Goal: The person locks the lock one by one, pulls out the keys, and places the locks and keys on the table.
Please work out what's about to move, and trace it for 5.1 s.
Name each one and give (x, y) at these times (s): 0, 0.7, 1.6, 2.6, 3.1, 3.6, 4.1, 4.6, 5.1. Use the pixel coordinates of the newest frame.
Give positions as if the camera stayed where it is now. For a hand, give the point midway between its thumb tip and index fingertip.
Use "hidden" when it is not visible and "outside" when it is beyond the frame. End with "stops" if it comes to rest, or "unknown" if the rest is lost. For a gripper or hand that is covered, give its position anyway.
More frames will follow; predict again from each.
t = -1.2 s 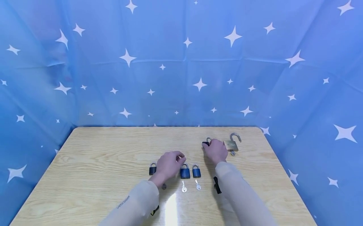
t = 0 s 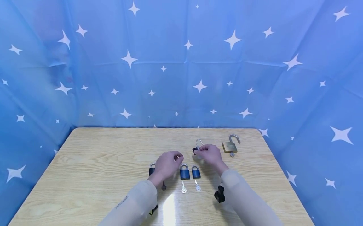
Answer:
small black padlock: (197, 148) (192, 162) (194, 163) (193, 166) (194, 165) (197, 164) (204, 162) (207, 163) (207, 163)
small silver key: hidden (194, 172) (196, 173) (195, 176) (195, 175) (198, 173) (205, 171) (208, 172) (208, 172)
left hand: (188, 157) (198, 153) (198, 155) (197, 161) (198, 162) (199, 164) (208, 174) (213, 174) (213, 173)
right hand: (201, 152) (196, 166) (198, 167) (197, 169) (198, 169) (201, 166) (209, 163) (212, 165) (213, 165)

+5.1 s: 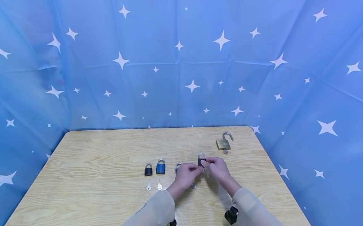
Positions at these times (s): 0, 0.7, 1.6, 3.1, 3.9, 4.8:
small silver key: (202, 169) (203, 173) (203, 179) hidden hidden (204, 183)
left hand: (207, 170) (208, 176) (205, 183) (212, 183) (212, 179) (191, 167)
right hand: (207, 162) (209, 157) (208, 163) (216, 166) (218, 164) (233, 146)

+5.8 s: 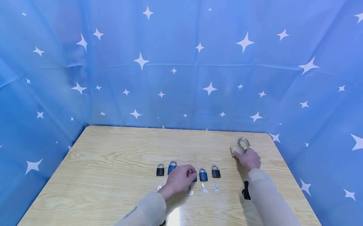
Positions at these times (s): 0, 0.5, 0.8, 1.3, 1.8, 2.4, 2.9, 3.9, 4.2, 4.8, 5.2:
large brass padlock: (238, 149) (236, 150) (235, 152) (221, 155) (210, 156) (208, 160) (203, 161) stops
larger silver key: hidden hidden hidden (222, 168) (214, 171) (204, 175) stops
left hand: (201, 175) (203, 175) (202, 173) (204, 156) (217, 142) (217, 146) (209, 145) (204, 147) stops
right hand: (243, 155) (241, 153) (241, 155) (225, 159) (210, 164) (206, 166) (206, 164) (201, 166) (203, 165) stops

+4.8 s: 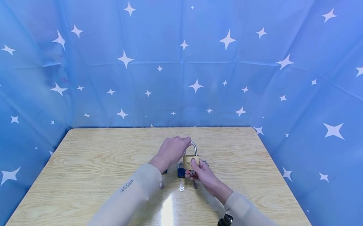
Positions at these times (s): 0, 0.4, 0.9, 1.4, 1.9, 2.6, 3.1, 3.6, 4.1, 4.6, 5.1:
left hand: (193, 146) (193, 145) (194, 147) (195, 150) (197, 148) (197, 150) (188, 158) (197, 174) stops

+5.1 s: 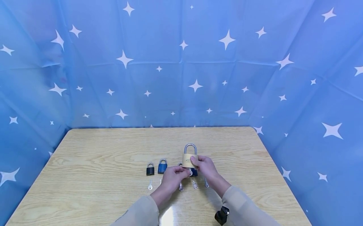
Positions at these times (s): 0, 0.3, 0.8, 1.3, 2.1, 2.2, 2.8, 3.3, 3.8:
large brass padlock: (191, 158) (191, 155) (193, 156) (204, 156) (218, 162) stops
larger silver key: (190, 172) (190, 175) (192, 178) (205, 182) (216, 185) (217, 185) (218, 185) (219, 184) (219, 181)
left hand: (194, 173) (194, 179) (197, 182) (209, 186) (222, 187) stops
right hand: (195, 159) (196, 158) (198, 158) (211, 160) (227, 164) (227, 164) (226, 167) (225, 166) (230, 161)

